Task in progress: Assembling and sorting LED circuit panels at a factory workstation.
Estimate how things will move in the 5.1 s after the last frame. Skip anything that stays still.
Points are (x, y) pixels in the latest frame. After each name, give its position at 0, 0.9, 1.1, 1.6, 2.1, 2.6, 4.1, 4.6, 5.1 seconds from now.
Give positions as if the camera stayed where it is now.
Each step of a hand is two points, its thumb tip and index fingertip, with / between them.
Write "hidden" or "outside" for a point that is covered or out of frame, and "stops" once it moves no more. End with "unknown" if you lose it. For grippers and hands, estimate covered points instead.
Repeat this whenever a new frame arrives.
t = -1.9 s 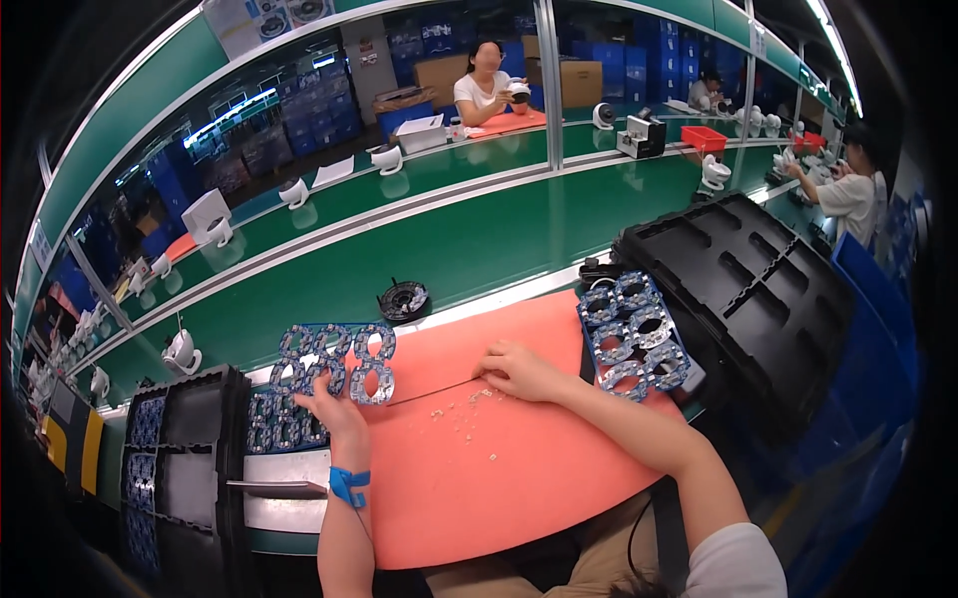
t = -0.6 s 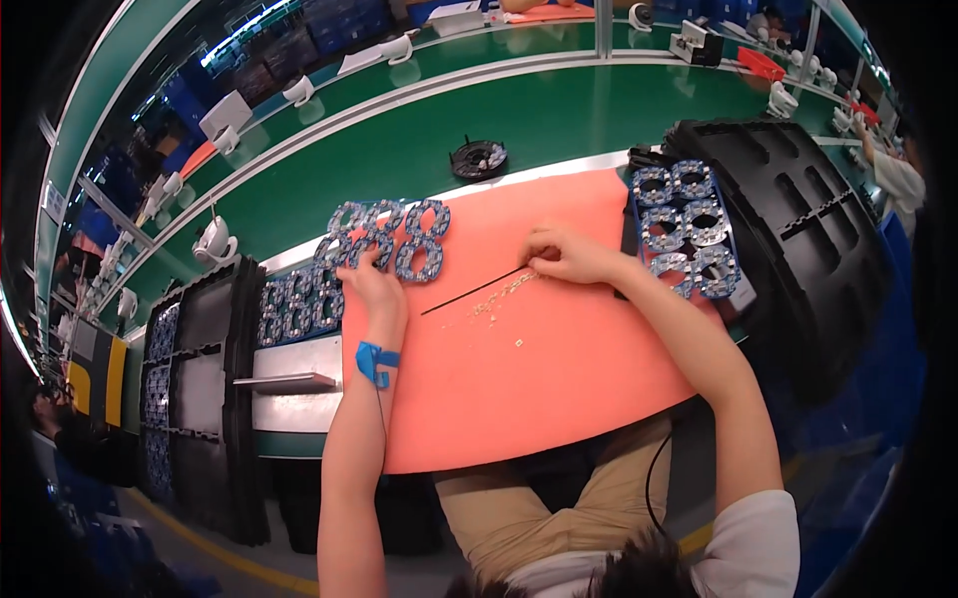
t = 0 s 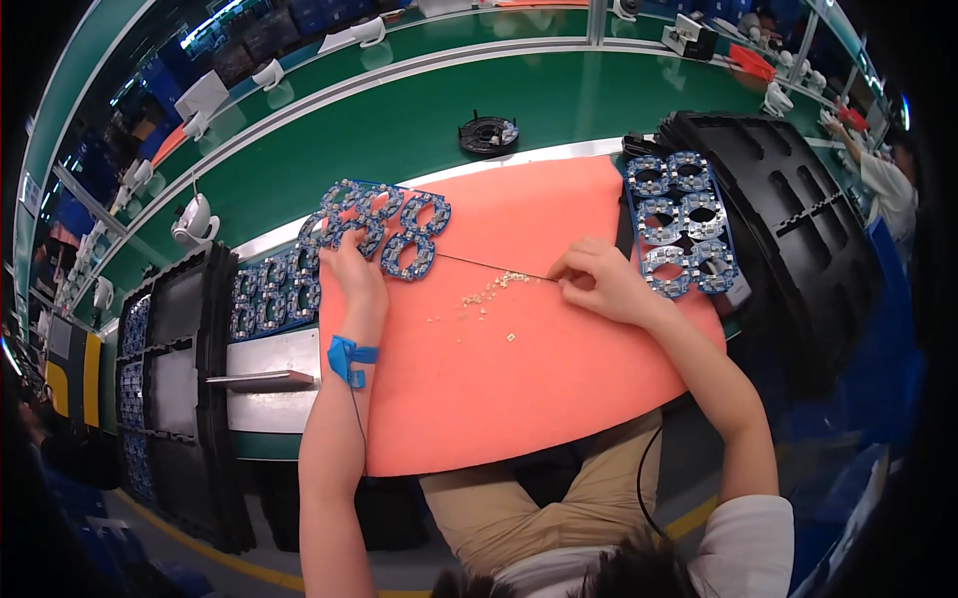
blue LED ring circuit panel: (377, 227) (377, 230) (380, 231) (378, 231) (385, 231) (386, 234) (398, 230) (397, 220) (403, 213)
thin dark circuit board strip: (494, 268) (488, 295) (484, 308) (457, 304) (453, 317) (456, 321) (500, 307) (500, 317) (502, 307)
pile of small pale scraps: (488, 293) (488, 293) (487, 319) (486, 321) (486, 320) (488, 322) (495, 335) stops
left hand: (359, 230)/(338, 230) (355, 239)/(342, 242) (357, 241)/(339, 242) (360, 238)/(343, 243) (365, 241)/(328, 239) (356, 241)/(360, 235) (368, 236)/(374, 231) (380, 235)/(339, 224) (392, 218)/(363, 204)
right hand: (569, 282)/(562, 275) (558, 310)/(554, 302) (556, 318)/(552, 311) (517, 306)/(507, 296) (508, 302)/(502, 295) (511, 304)/(505, 297) (563, 321)/(555, 311) (559, 326)/(551, 317) (567, 309)/(556, 301)

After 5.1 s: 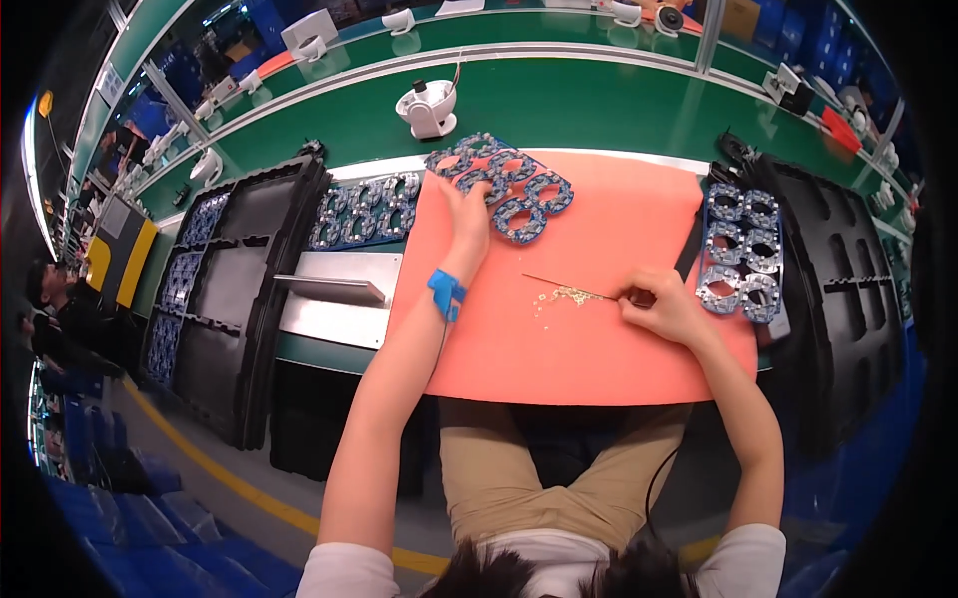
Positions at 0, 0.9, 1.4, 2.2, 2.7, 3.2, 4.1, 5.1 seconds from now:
blue LED ring circuit panel: (498, 182) (523, 193) (507, 189) (478, 184) (492, 189) (497, 189) (499, 191) (514, 217)
thin dark circuit board strip: (570, 287) (577, 299) (561, 301) (549, 277) (554, 323) (553, 348) (550, 403) hidden
pile of small pale scraps: (564, 298) (564, 298) (565, 311) (561, 334) (560, 332) (557, 357) (553, 410) hidden
left hand: (489, 184)/(463, 165) (510, 192)/(486, 174) (490, 189)/(468, 165) (469, 187)/(440, 176) (482, 187)/(457, 174) (485, 182)/(463, 176) (488, 183)/(465, 175) (490, 198)/(487, 193)
right hand: (626, 304)/(619, 294) (631, 309)/(629, 303) (620, 319)/(614, 312) (604, 290)/(600, 282) (617, 335)/(609, 327) (617, 362)/(609, 354) (618, 405)/(612, 397) (619, 419)/(611, 416)

